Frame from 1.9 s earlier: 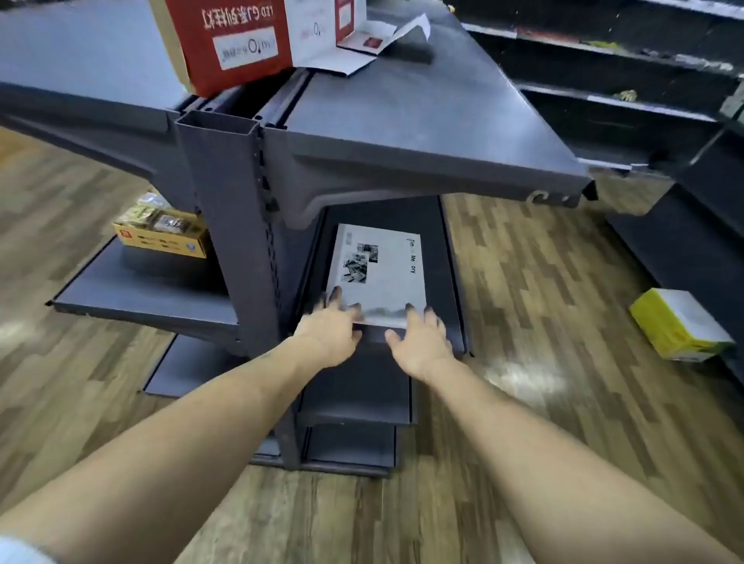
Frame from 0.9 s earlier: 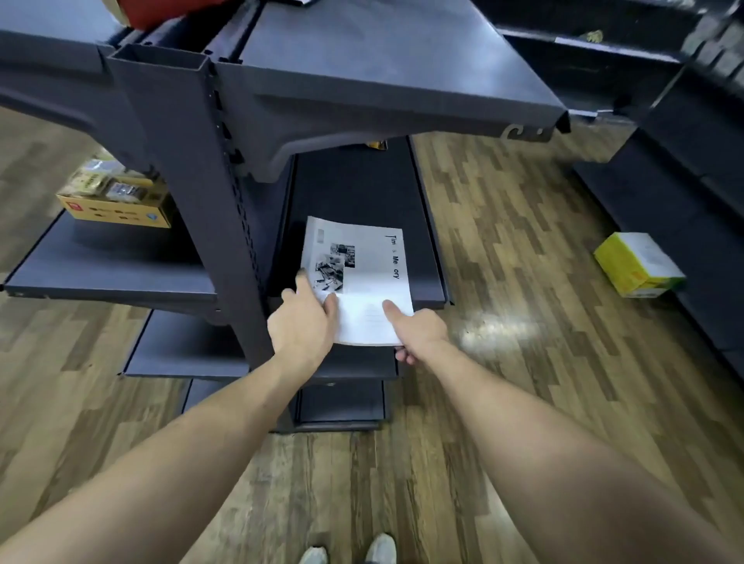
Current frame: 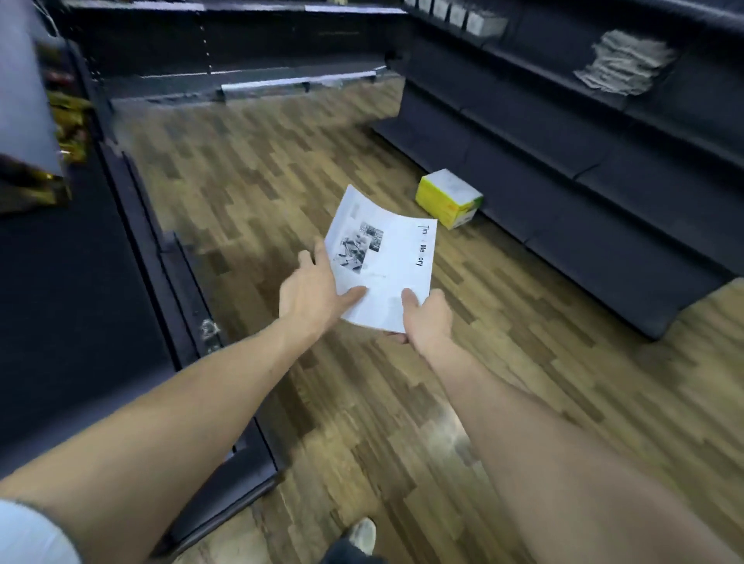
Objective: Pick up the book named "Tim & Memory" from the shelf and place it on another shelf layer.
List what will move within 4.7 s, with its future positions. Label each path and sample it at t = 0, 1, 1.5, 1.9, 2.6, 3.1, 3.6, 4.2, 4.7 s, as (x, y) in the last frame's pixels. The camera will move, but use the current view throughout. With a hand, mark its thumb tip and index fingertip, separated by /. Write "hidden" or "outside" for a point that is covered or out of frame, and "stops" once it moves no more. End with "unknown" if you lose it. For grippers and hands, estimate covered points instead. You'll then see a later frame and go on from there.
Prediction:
white Tim & Memory book with photo collage: (382, 262) (486, 149) (495, 124) (515, 97) (522, 71) (545, 49) (588, 40) (620, 29) (634, 23)
left hand: (364, 285)/(314, 235) (468, 166)/(445, 129) (477, 138)/(461, 119) (500, 109)/(484, 93) (509, 82)/(496, 72) (531, 61)/(522, 52) (573, 51)/(563, 44) (606, 37)/(597, 28) (621, 28)/(612, 22)
right hand: (409, 291)/(416, 298) (502, 173)/(503, 188) (512, 145)/(509, 157) (531, 120)/(529, 131) (536, 86)/(534, 97) (555, 66)/(555, 75) (599, 53)/(597, 62) (630, 42)/(628, 52) (643, 34)/(641, 43)

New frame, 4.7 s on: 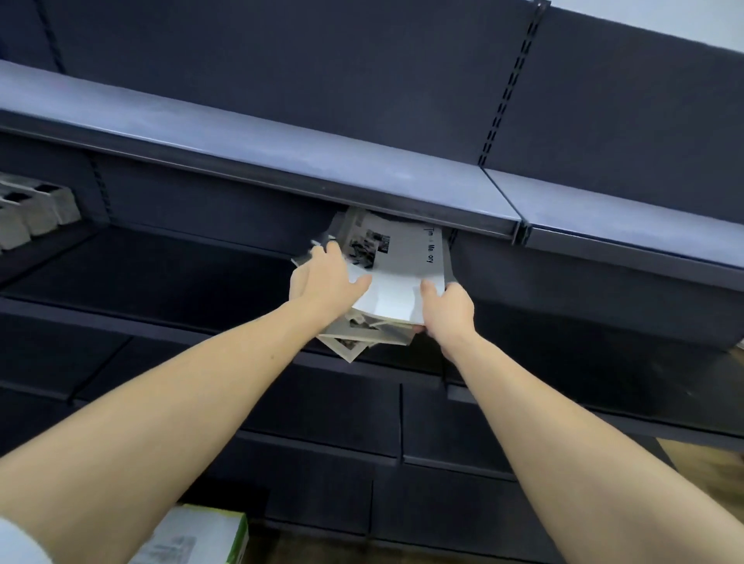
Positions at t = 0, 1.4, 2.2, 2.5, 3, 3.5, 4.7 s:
white Tim & Memory book with photo collage: (395, 265) (460, 278) (662, 388) outside (734, 428) (696, 404) (655, 379)
left hand: (364, 270)/(330, 246) (384, 270)/(378, 259) (571, 356)/(572, 325) (654, 398)/(652, 367) (667, 391)/(665, 360) (643, 369)/(637, 343) (652, 376)/(632, 354)
right hand: (426, 278)/(428, 293) (517, 298)/(511, 297) outside/(732, 438) outside outside outside (719, 403)/(735, 398)

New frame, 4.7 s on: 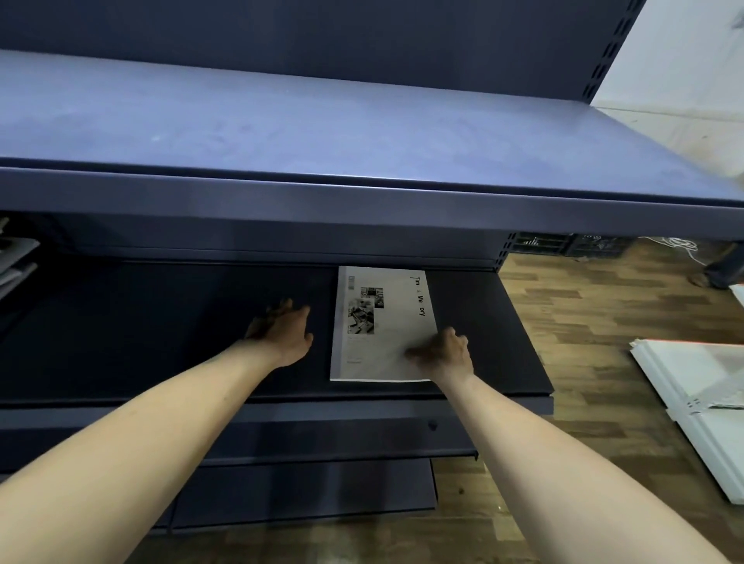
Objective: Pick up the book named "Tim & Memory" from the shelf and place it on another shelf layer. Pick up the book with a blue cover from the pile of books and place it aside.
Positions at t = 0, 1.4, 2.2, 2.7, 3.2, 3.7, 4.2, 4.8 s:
left hand: (310, 333)/(305, 304) (115, 396)/(105, 369) outside outside outside outside outside outside
right hand: (406, 351)/(443, 337) (177, 358)/(203, 335) outside outside outside outside outside outside

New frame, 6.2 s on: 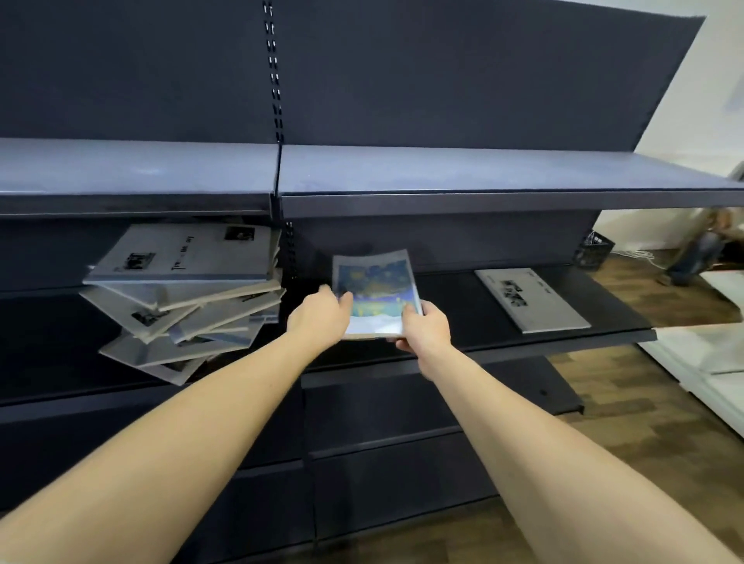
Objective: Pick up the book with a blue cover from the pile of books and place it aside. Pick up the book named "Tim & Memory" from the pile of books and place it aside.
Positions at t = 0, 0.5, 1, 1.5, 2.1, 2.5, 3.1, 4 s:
small book with blue painted cover: (375, 294) (362, 307) (367, 303) (392, 301) (411, 309) stops
left hand: (344, 290)/(328, 303) (328, 303)/(326, 301) (338, 297)/(331, 288) (370, 294)/(359, 292) (424, 331)/(383, 305) (426, 334)/(382, 307) (403, 311)/(378, 307) (283, 326)/(257, 314)
right hand: (410, 306)/(403, 304) (405, 304)/(414, 307) (410, 304)/(421, 308) (450, 306)/(447, 304) (457, 300)/(456, 297) (448, 297)/(448, 297) (437, 293)/(439, 288) (309, 318)/(308, 300)

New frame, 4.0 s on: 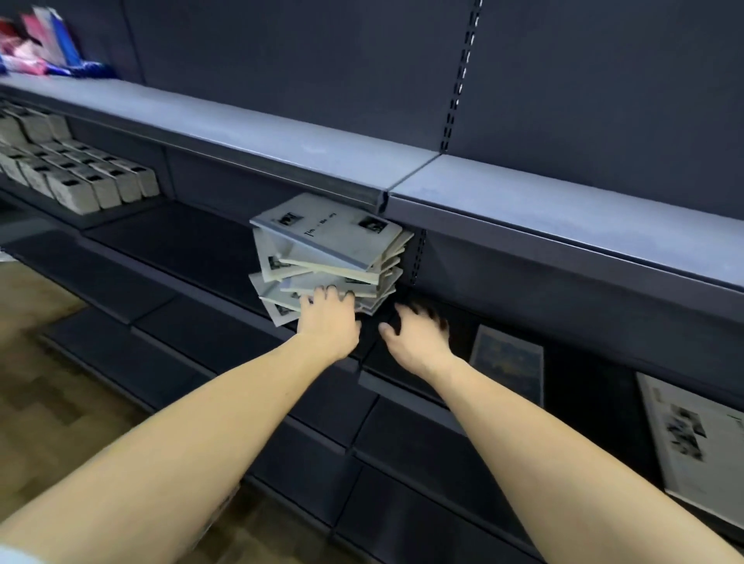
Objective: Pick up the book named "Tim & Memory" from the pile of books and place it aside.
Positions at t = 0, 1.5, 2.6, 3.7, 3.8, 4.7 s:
white Tim & Memory book with two corner photos: (328, 228) (337, 233) (332, 248) (421, 291) (442, 308) (676, 526)
left hand: (358, 319)/(345, 297) (299, 227)/(284, 218) (284, 230)/(275, 229) (342, 265)/(356, 251) (360, 280)/(376, 260) (542, 448)/(555, 417)
right hand: (383, 324)/(395, 307) (298, 256)/(308, 250) (330, 262)/(330, 281) (437, 329)/(430, 329) (461, 353)/(452, 351) outside

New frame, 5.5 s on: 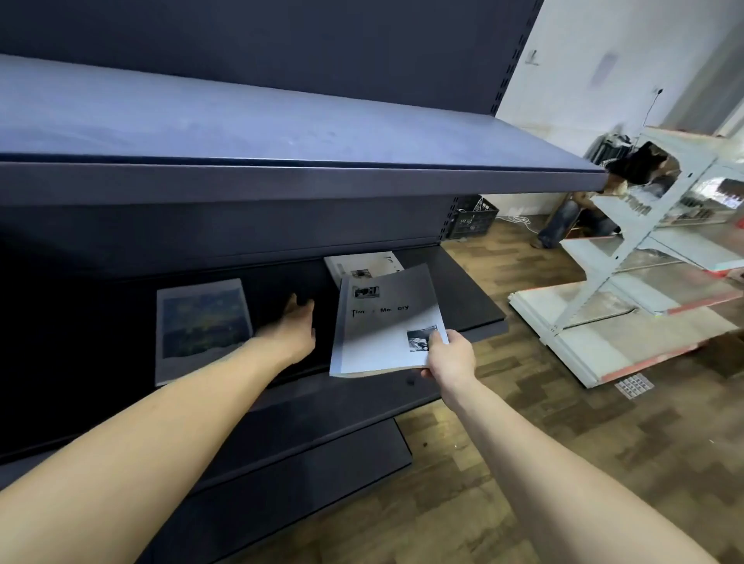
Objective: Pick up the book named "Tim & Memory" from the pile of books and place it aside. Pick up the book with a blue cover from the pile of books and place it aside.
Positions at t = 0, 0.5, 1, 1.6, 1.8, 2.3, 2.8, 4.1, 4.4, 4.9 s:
white Tim & Memory book with two corner photos: (388, 321) (387, 300) (386, 294) (386, 294) (387, 294) (387, 294) (387, 294) hidden hidden hidden
left hand: (311, 326)/(312, 293) (313, 312)/(307, 287) (333, 301)/(322, 283) (341, 306)/(327, 289) (340, 307)/(325, 288) (319, 322)/(299, 304) (180, 383)/(152, 367) outside outside outside
right hand: (437, 334)/(427, 339) (420, 308)/(427, 314) (419, 310)/(428, 297) (422, 312)/(430, 305) (419, 308)/(430, 297) (360, 312)/(359, 292) (236, 349)/(234, 332) outside outside outside

